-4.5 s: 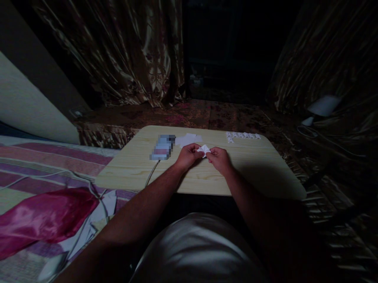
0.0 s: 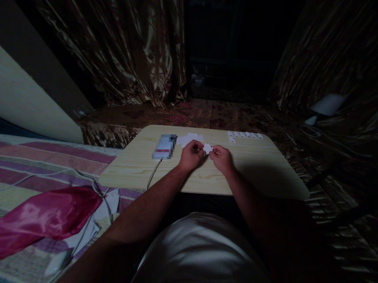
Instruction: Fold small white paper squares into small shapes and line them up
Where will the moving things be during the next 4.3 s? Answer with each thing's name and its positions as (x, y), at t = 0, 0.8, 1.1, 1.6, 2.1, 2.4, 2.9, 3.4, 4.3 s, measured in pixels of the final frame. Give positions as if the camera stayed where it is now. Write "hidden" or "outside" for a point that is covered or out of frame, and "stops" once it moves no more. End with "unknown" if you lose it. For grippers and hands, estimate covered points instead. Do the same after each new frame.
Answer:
small folded white paper: (207, 149) (206, 153) stops

